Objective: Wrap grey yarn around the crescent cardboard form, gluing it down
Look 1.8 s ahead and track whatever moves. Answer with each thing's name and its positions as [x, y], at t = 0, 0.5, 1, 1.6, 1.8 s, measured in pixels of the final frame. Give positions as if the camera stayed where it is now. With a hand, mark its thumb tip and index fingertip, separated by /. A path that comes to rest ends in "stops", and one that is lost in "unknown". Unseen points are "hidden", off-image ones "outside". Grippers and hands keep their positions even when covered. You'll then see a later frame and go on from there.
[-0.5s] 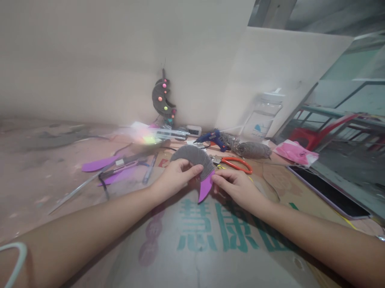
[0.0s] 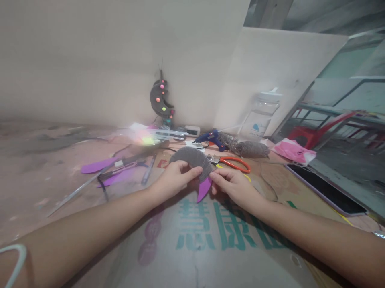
strand of grey yarn: [211, 174] [213, 165] [213, 172] [213, 168] [214, 165]
right hand: [208, 174]/[213, 190] [216, 169]/[212, 164] [211, 174]/[208, 177] [214, 170]/[208, 171] [215, 170]/[213, 164]

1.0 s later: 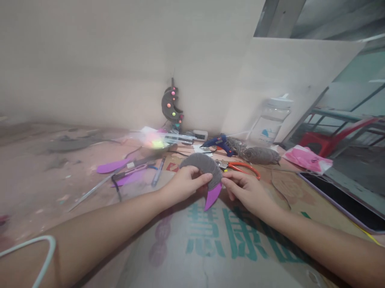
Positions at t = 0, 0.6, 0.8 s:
strand of grey yarn: [223, 178] [222, 174] [224, 171]
right hand: [220, 179]/[217, 183] [224, 176]/[217, 177] [225, 176]/[222, 170]

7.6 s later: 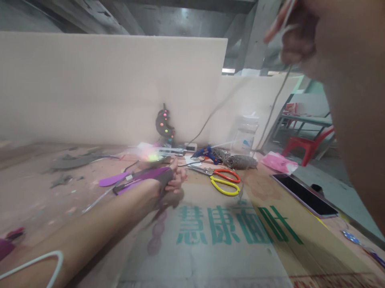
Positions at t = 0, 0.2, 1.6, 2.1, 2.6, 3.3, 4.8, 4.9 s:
purple crescent form partly wrapped in grey yarn: [161, 179] [166, 178] [179, 156] hidden hidden [188, 170] [184, 167] [184, 167]
blue hot glue gun: [207, 153] [207, 153] [207, 153] [207, 153] [207, 153] [207, 153] [221, 178] [222, 179]
strand of grey yarn: [226, 100] [253, 126] [207, 173] [201, 181] [235, 191] hidden [201, 185] [201, 185]
left hand: [182, 161]/[184, 181] [174, 154]/[174, 165] [182, 163]/[179, 168] unknown
right hand: outside/[275, 57] [277, 69]/[260, 90] [216, 172]/[213, 180] [212, 198]/[205, 178] [239, 175]/[231, 166] unknown

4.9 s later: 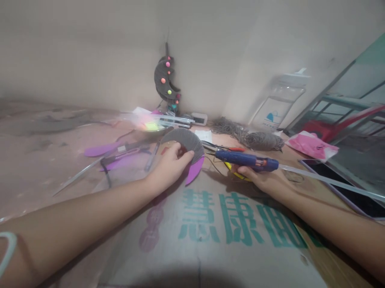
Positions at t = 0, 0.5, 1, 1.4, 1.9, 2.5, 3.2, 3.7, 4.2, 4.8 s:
blue hot glue gun: [247, 161] [242, 163] [240, 164] [241, 164] [241, 163] [249, 141] [217, 126] stops
right hand: [233, 166]/[235, 169] [229, 167]/[234, 169] [228, 170]/[235, 171] [228, 169]/[235, 170] [230, 168]/[235, 167] [240, 146]/[239, 158] [216, 132]/[218, 133] [223, 137]/[227, 133] [211, 160]/[211, 149] [215, 160]/[216, 164]

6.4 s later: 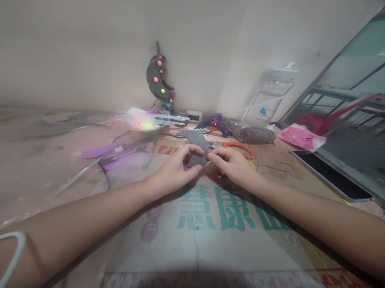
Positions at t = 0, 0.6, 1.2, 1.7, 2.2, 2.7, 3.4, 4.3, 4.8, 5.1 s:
purple crescent form partly wrapped in grey yarn: [200, 148] [198, 144] [199, 143] [197, 142] [196, 140] [198, 141] [202, 143] [196, 138] [198, 138] [199, 140]
strand of grey yarn: [208, 158] [208, 160] [209, 156] [209, 152] [207, 157] [210, 153] [212, 153] [207, 149] [212, 155] [212, 156]
left hand: [200, 167]/[202, 155] [199, 163]/[199, 153] [200, 165]/[200, 153] [200, 162]/[198, 151] [198, 159]/[196, 149] [200, 162]/[198, 151] [200, 159]/[199, 153] [194, 151]/[192, 147] [194, 152]/[194, 148] [196, 155]/[194, 150]
right hand: [207, 155]/[211, 164] [207, 159]/[210, 163] [209, 157]/[210, 162] [214, 151]/[210, 153] [207, 161]/[208, 157] [214, 151]/[211, 156] [212, 151]/[214, 161] [209, 159]/[207, 149] [213, 152]/[211, 162] [212, 152]/[212, 168]

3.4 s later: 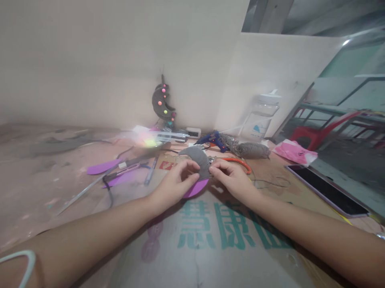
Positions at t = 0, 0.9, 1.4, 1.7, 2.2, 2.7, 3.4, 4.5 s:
purple crescent form partly wrapped in grey yarn: [200, 159] [195, 155] [197, 155] [198, 157] [193, 156] [198, 164] [185, 159] [184, 156]
blue hot glue gun: [211, 139] [211, 139] [211, 139] [211, 139] [211, 139] [211, 139] [211, 139] [226, 130]
strand of grey yarn: [210, 169] [206, 165] [210, 170] [210, 172] [213, 175] [212, 177] [223, 153] [211, 179]
left hand: [199, 175]/[198, 169] [194, 167]/[192, 163] [193, 168]/[193, 164] [195, 171]/[194, 166] [196, 170]/[190, 169] [194, 160]/[196, 171] [189, 159]/[189, 166] [193, 161]/[190, 162]
right hand: [210, 167]/[212, 176] [207, 175]/[205, 165] [211, 168]/[209, 177] [210, 168]/[211, 184] [202, 182]/[203, 175] [210, 178]/[214, 183] [229, 150]/[231, 158] [222, 140]/[221, 145]

